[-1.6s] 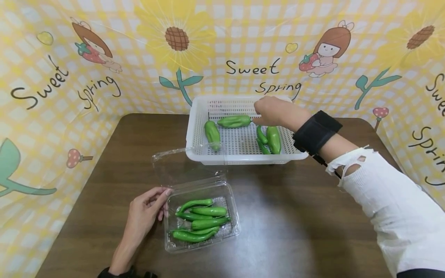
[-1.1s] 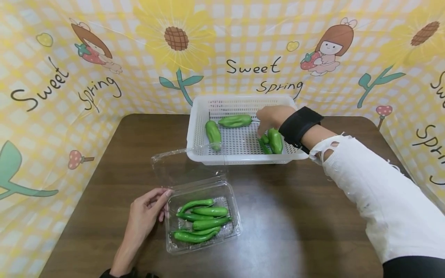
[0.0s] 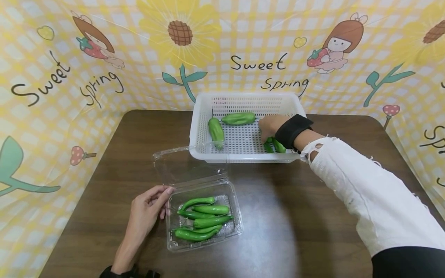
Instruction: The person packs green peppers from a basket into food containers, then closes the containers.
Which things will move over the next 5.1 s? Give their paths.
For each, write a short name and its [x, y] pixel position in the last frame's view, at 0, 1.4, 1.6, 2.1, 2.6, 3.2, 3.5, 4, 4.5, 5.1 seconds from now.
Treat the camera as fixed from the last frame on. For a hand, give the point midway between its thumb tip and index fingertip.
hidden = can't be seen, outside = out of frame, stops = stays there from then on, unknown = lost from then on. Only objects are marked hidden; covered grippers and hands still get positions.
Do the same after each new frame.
pair of slender green peppers: [269, 144] [267, 140] [267, 140] [267, 137] [266, 133] [267, 131] [270, 130] [272, 131] [271, 136] [269, 147]
right hand: [257, 139] [256, 137] [255, 136] [254, 134] [254, 130] [257, 129] [259, 128] [263, 129] [262, 136] [260, 147]

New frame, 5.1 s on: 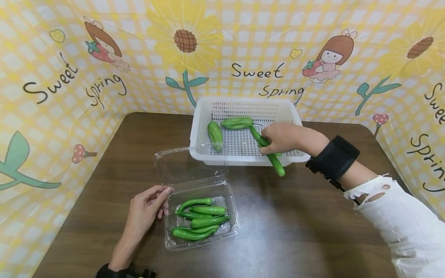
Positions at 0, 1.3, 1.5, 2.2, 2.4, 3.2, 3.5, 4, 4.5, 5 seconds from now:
pair of slender green peppers: [267, 148] [249, 179] [244, 185] [223, 199] [218, 203] [205, 212] [201, 214] stops
right hand: [258, 149] [241, 181] [236, 187] [216, 201] [211, 205] [203, 214] [198, 216] [195, 214] [194, 212] [190, 212]

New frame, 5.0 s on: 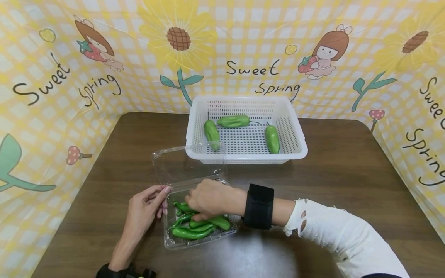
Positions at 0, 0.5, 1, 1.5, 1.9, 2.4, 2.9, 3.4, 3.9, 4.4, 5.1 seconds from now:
right hand: [187, 211] [187, 211] [181, 206] [199, 169] [226, 129] [246, 116] [256, 123] [258, 128] [262, 140] [261, 137] [257, 134]

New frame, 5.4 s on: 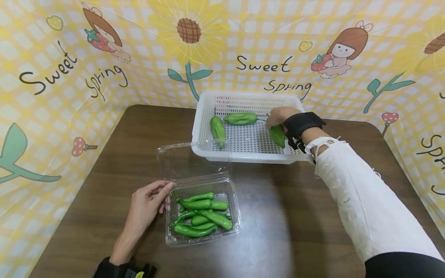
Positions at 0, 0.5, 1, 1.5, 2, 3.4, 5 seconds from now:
large plump green pepper: [277, 134] [278, 130] [282, 128] [280, 131] [281, 135] [270, 159] [258, 172]
right hand: [265, 130] [265, 125] [269, 124] [266, 126] [265, 128] [256, 152] [243, 167]

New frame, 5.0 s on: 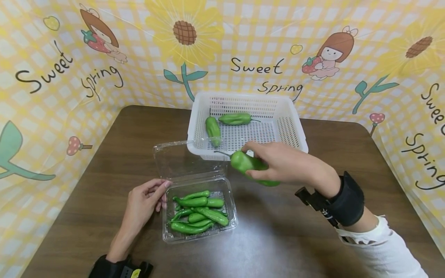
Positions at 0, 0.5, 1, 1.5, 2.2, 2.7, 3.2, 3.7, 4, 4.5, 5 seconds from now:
large plump green pepper: [252, 167] [228, 178] [211, 183] [202, 190] [198, 192] [197, 191] [195, 190] [194, 189] [193, 188] stops
right hand: [237, 164] [215, 178] [201, 182] [194, 189] [190, 190] [189, 190] stops

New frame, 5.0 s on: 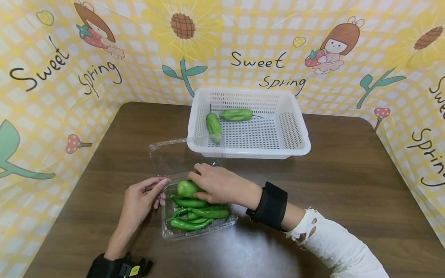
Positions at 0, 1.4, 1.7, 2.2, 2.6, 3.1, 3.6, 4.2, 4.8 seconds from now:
right hand: [185, 188] [191, 187] [191, 180] [204, 135] [218, 105] [216, 98] [216, 107] [212, 117] [207, 125]

